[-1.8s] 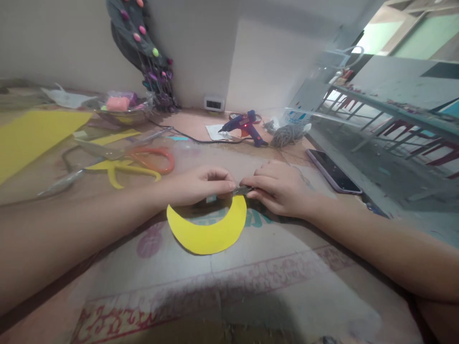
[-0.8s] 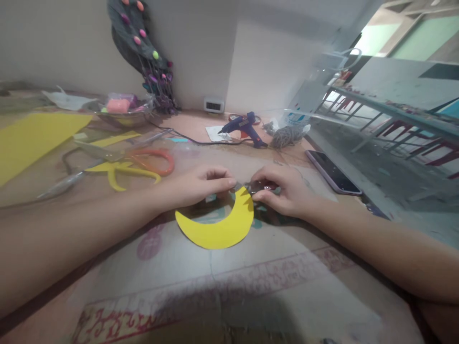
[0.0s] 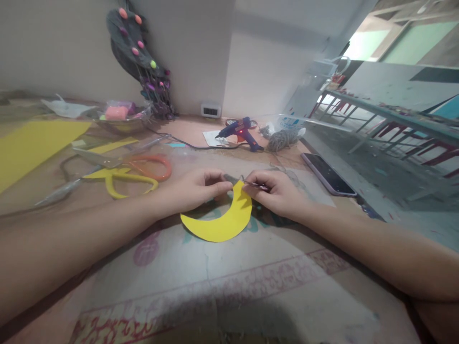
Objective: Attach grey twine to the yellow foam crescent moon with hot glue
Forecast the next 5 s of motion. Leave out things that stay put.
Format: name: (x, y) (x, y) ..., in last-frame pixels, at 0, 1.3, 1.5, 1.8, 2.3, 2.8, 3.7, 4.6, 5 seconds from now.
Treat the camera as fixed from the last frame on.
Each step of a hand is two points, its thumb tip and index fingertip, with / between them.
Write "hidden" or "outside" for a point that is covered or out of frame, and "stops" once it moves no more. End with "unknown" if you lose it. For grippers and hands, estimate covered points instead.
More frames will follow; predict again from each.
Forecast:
yellow foam crescent moon: (222, 228) (214, 235) (206, 237) (201, 236) (203, 244) (199, 245) (197, 242) (200, 244) (201, 245)
small metal clipper tool: (258, 186) (258, 192) (256, 196) (253, 209) (243, 197) stops
short piece of grey twine: (232, 180) (235, 184) (235, 188) (234, 192) hidden hidden hidden hidden hidden
left hand: (235, 187)/(228, 197) (235, 182)/(228, 193) (235, 185)/(227, 197) (236, 189)/(226, 199) (236, 194)/(228, 205) stops
right hand: (243, 189)/(245, 195) (244, 195)/(244, 198) (244, 200)/(245, 203) (245, 212)/(246, 209) (247, 201)/(242, 192) (244, 201)/(241, 194) (242, 201)/(241, 195) (242, 204)/(240, 195) (246, 204)/(241, 197)

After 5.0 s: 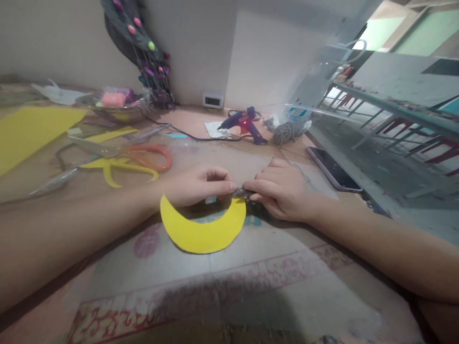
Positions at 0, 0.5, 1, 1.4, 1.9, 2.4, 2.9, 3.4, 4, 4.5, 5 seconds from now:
yellow foam crescent moon: (204, 238) (205, 238) (204, 240) (213, 235) (222, 236) (229, 239) (209, 231) (206, 234) (203, 236) stops
small metal clipper tool: (245, 193) (244, 190) (243, 192) (261, 188) (258, 191) (262, 187) (260, 191) (258, 189) (246, 189) (245, 189) (242, 190)
left hand: (241, 190)/(229, 199) (241, 188)/(230, 198) (240, 189)/(230, 200) (241, 184)/(232, 194) (241, 187)/(233, 193) (239, 190)/(232, 193) (239, 180)/(230, 194) (238, 181)/(227, 196) (239, 184)/(228, 200) stops
right hand: (250, 197)/(244, 190) (247, 198)/(244, 188) (246, 197)/(243, 189) (248, 199)/(252, 189) (247, 195)/(244, 197) (249, 191)/(247, 194) (245, 196)/(248, 199) (255, 198)/(247, 188) stops

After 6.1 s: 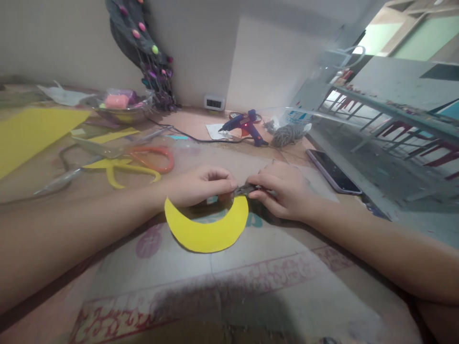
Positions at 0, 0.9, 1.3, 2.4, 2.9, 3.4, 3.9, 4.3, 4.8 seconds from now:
small metal clipper tool: (250, 189) (245, 190) (244, 190) (243, 192) (248, 189) (244, 192) (244, 193) (245, 192) (243, 195)

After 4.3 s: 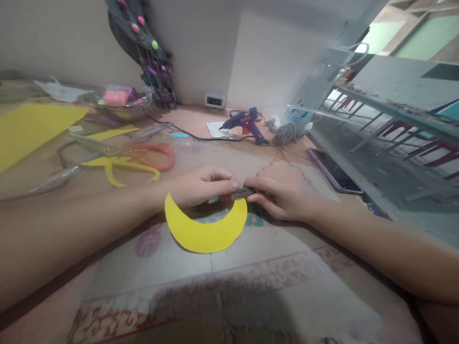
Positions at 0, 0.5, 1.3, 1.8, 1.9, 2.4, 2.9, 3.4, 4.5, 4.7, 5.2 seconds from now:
yellow foam crescent moon: (206, 238) (204, 240) (216, 235) (215, 232) (216, 232) (212, 229) (211, 229) (207, 231) (209, 233) (213, 231) (225, 241)
small metal clipper tool: (247, 191) (244, 194) (260, 191) (260, 192) (261, 192) (263, 191) (249, 184) (248, 186) (249, 186) (253, 179) (251, 157)
left hand: (242, 187)/(231, 203) (242, 191)/(229, 204) (244, 178)/(231, 195) (242, 189)/(235, 198) (241, 189)/(236, 197) (243, 181)/(228, 198) (242, 179)/(229, 199) (242, 182)/(227, 200) (244, 183)/(228, 201) (244, 180)/(228, 199) (245, 186)/(233, 203)
right hand: (249, 199)/(246, 189) (247, 201)/(244, 191) (248, 197)/(250, 196) (249, 198)/(250, 201) (249, 197)/(250, 200) (250, 200)/(249, 194) (251, 190)/(249, 185) (249, 192)/(249, 187) (249, 191)/(248, 188) (253, 184)/(250, 179) (257, 162)/(253, 139)

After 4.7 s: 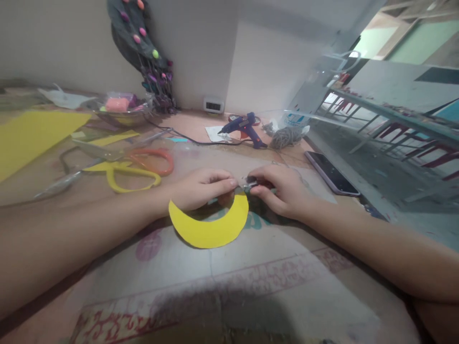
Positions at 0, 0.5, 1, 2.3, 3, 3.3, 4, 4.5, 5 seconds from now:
yellow foam crescent moon: (212, 234) (224, 244) (230, 219) (246, 178) (254, 161) (259, 148) (257, 143) (259, 139) (259, 145)
small metal clipper tool: (250, 183) (247, 162) stops
short piece of grey twine: (239, 190) (244, 191) (238, 173) hidden (227, 174) (229, 170) stops
left hand: (242, 184)/(227, 202) (243, 190)/(231, 207) (236, 171)/(231, 177) (221, 155)/(227, 163) (229, 158)/(226, 176) (231, 161)/(226, 176) (229, 158)/(225, 173) (230, 158)/(225, 170) (224, 155)/(221, 172)
right hand: (251, 188)/(249, 182) (255, 166)/(250, 144) (252, 176)/(252, 183) (275, 155)/(268, 161) (261, 175)/(259, 181) (256, 175)/(257, 176) (256, 162)/(256, 172) (257, 161)/(258, 174) (266, 152)/(259, 152)

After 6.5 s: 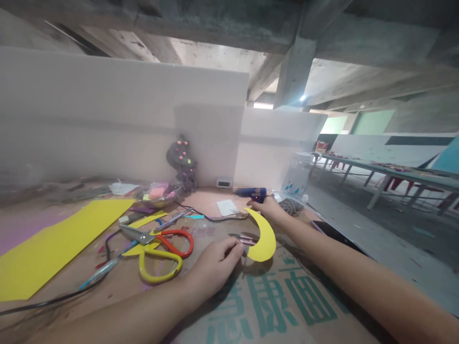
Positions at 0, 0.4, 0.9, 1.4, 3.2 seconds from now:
yellow foam crescent moon: (267, 237) (252, 213) (255, 222) (253, 226) (253, 227)
dark blue hot glue gun: (253, 194) (286, 198) (282, 242) (278, 250) (279, 247)
short piece of grey twine: (245, 252) (231, 231) (238, 240) stops
left hand: (243, 244)/(243, 259) (226, 228)/(229, 244) (233, 231)/(229, 249) (234, 233)/(232, 250) (235, 234)/(233, 251)
right hand: (250, 202)/(250, 203) (276, 207)/(274, 206) (277, 254)/(271, 252) (273, 259)/(277, 261) (274, 257)/(270, 253)

